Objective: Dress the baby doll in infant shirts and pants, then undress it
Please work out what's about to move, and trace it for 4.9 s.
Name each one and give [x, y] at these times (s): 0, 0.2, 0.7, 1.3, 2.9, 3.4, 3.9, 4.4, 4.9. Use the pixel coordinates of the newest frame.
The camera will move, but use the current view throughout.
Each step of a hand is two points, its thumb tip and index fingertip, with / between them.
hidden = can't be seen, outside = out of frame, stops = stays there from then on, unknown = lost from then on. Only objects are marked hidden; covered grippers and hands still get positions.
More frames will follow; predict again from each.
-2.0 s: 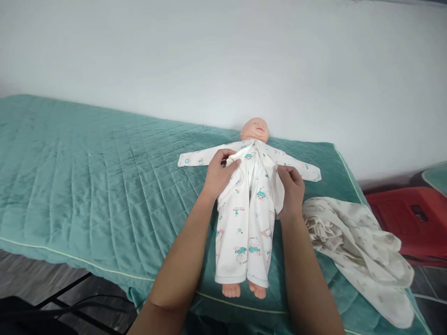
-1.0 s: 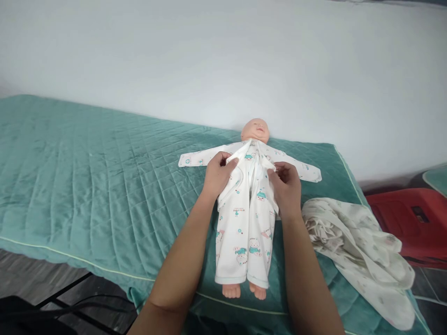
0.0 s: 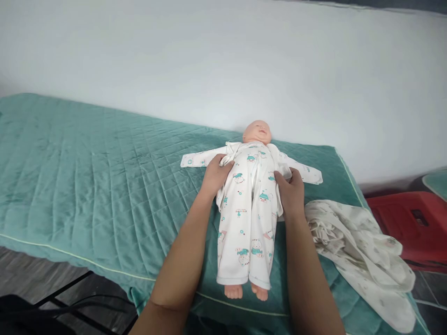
baby doll: [251, 182] [251, 182] [251, 182] [251, 182] [251, 182] [251, 182] [253, 182] [257, 182] [267, 183]
white printed infant shirt: [253, 162] [254, 163] [279, 168] [280, 167] [286, 180] [275, 166] [272, 161] [221, 179] [227, 178]
left hand: [233, 162]/[232, 159] [226, 163]/[228, 159] [213, 161]/[216, 155] [227, 159]/[229, 149] [214, 156]/[221, 148] [212, 155]/[214, 147] [212, 151]/[213, 151] [207, 153]/[213, 146] [205, 157]/[210, 152]
right hand: [276, 172]/[280, 170] [276, 173]/[280, 171] [295, 178]/[298, 174] [280, 173]/[286, 167] [288, 157]/[283, 154] [224, 158]/[217, 152] [217, 156]/[216, 154] [221, 157]/[217, 152] [233, 150]/[232, 144]

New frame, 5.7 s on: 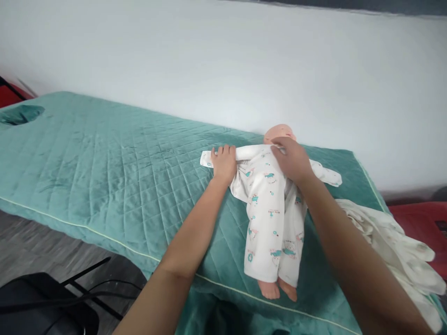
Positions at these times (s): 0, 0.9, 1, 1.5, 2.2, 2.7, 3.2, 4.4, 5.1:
baby doll: [275, 181] [273, 181] [273, 181] [266, 177] [260, 173] [257, 170] [251, 165] [250, 170] [258, 181]
white printed infant shirt: [241, 180] [319, 167] [313, 166] [318, 173] [314, 184] [314, 183] [311, 181] hidden [308, 182]
left hand: [232, 157]/[236, 149] [234, 162]/[238, 146] [254, 159]/[262, 147] [304, 169]/[300, 163] [301, 165]/[299, 162] [299, 157]/[300, 154] [289, 147]/[294, 144] [289, 166]/[291, 158] [231, 165]/[233, 164]
right hand: [275, 148]/[271, 142] [307, 165]/[307, 160] [307, 165]/[307, 161] [311, 165]/[308, 162] [309, 167]/[310, 166] [315, 168]/[315, 164] [317, 167]/[317, 165] unknown

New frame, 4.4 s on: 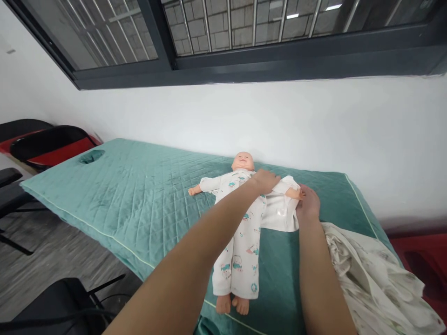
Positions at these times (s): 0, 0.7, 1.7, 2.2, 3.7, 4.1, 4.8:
baby doll: [240, 194] [244, 204] [247, 195] stops
white printed infant pants: [241, 244] [241, 244] [241, 244] [224, 212] [225, 228] [223, 236] [221, 243]
left hand: [272, 190]/[276, 182] [218, 190]/[222, 189] [228, 190]/[228, 181] [242, 176]/[243, 167] [233, 197]/[232, 199] [232, 203]/[231, 203] [231, 201]/[230, 201]

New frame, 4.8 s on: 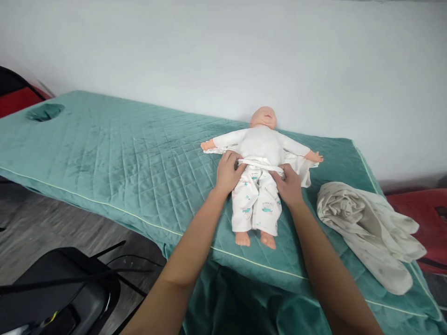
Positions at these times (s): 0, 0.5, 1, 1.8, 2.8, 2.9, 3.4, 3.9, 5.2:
white printed infant pants: [257, 195] [259, 199] [257, 202] [256, 202] [255, 206] [256, 207] [258, 208] [258, 190] [250, 246]
left hand: [245, 162]/[243, 162] [244, 179]/[241, 183] [244, 178]/[243, 174] [244, 179]/[240, 185] [249, 194]/[243, 190] [249, 195]/[242, 196] [263, 256]/[253, 212] [260, 224]/[252, 187] [224, 268]/[245, 238]
right hand: [270, 170]/[275, 173] [271, 173]/[278, 174] [273, 180]/[279, 187] [266, 188]/[272, 189] [267, 209]/[272, 207] [267, 204]/[272, 203] [270, 200]/[274, 200] [270, 182]/[273, 184] [277, 282]/[267, 251]

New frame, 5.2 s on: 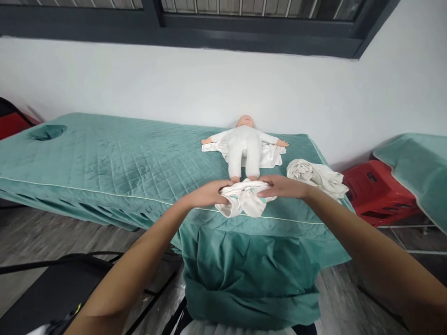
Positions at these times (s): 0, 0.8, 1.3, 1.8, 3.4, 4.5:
baby doll: [244, 145] [244, 145] [244, 145] [244, 145] [242, 142] [171, 131]
white printed infant pants: [244, 198] [300, 166] [303, 159] [419, 134] [211, 187] [211, 187]
left hand: [229, 202]/[240, 190] [216, 121]/[227, 126] unknown

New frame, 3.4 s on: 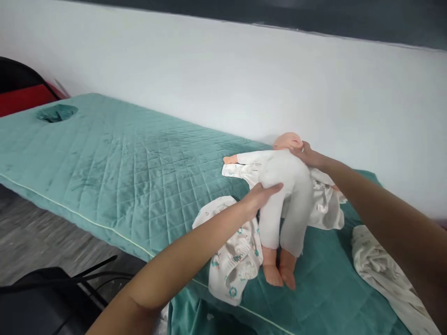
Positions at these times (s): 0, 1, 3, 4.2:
baby doll: [286, 179] [195, 150] stops
white printed infant shirt: [318, 197] [318, 197] outside hidden
white printed infant pants: [229, 248] [229, 248] outside hidden
left hand: [289, 185]/[287, 185] [176, 151]/[175, 157] [148, 315]/[137, 294] unknown
right hand: [289, 147]/[298, 141] [235, 130]/[238, 135] outside/[214, 318] outside

